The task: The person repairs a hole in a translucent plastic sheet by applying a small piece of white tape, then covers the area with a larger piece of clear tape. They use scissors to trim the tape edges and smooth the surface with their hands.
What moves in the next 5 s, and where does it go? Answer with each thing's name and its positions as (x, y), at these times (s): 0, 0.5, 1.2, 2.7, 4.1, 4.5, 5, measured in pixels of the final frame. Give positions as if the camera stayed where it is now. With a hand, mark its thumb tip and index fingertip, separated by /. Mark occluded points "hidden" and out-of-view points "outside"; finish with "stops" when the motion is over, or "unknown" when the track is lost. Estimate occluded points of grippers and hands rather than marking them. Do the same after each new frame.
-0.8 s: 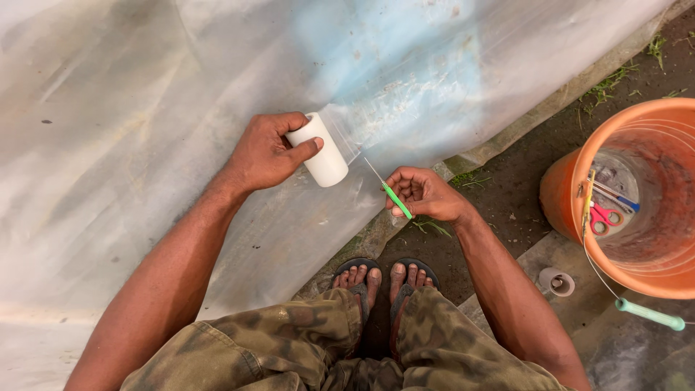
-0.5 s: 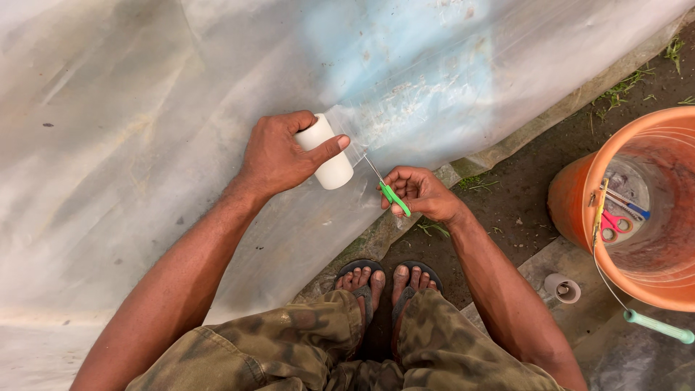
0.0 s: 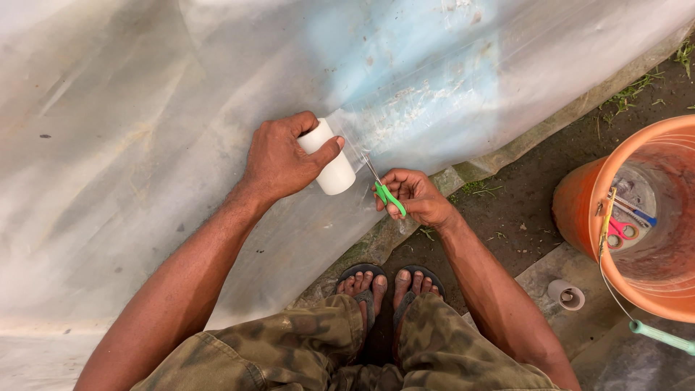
white roll of clear tape: (328, 157) (327, 159) (322, 164) (307, 192) (274, 169) stops
green-handled scissors: (380, 185) (374, 178) (366, 139) hidden hidden hidden hidden
left hand: (338, 143)/(322, 141) (337, 147)/(323, 144) (334, 157)/(325, 150) (316, 186)/(308, 179) (270, 151)/(266, 153) stops
right hand: (387, 207)/(379, 190) (380, 201)/(376, 186) (373, 159)/(373, 142) (355, 144)/(367, 100) (362, 153)/(359, 119) (370, 162)/(366, 132) (390, 148)/(392, 117)

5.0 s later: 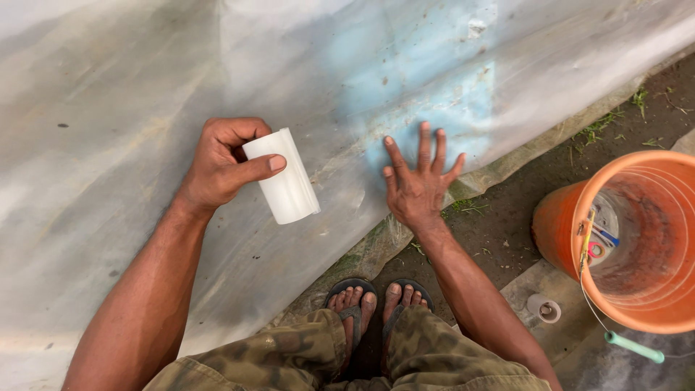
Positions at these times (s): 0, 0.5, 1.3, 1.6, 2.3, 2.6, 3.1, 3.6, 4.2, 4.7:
white roll of clear tape: (282, 176) (281, 173) (232, 204) (197, 233) (236, 236) (242, 232) (265, 234) (290, 255) stops
light blue board: (415, 89) (415, 89) (415, 89) (415, 89) (428, 92) (429, 108) (320, 174) (314, 176) (298, 204) (298, 204)
large translucent plastic sheet: (266, 117) (266, 117) (235, 158) (189, 186) (230, 183) (239, 188) (243, 183) stops
left hand: (279, 160)/(273, 161) (279, 158)/(272, 160) (229, 189)/(219, 191) (189, 219)/(184, 226) (231, 227)/(224, 232) (239, 226)/(229, 232) (264, 228)/(253, 231) (301, 259)/(296, 239) (302, 255)/(296, 237) (298, 259)/(293, 243)
right hand: (383, 165)/(387, 137) (405, 172)/(423, 143) (459, 157)/(457, 157) (456, 147)/(474, 124) (476, 127)/(476, 106) (466, 150)/(467, 133) (404, 205)/(404, 194) (407, 206)/(410, 195) (350, 230)/(362, 218) (322, 222)/(322, 186)

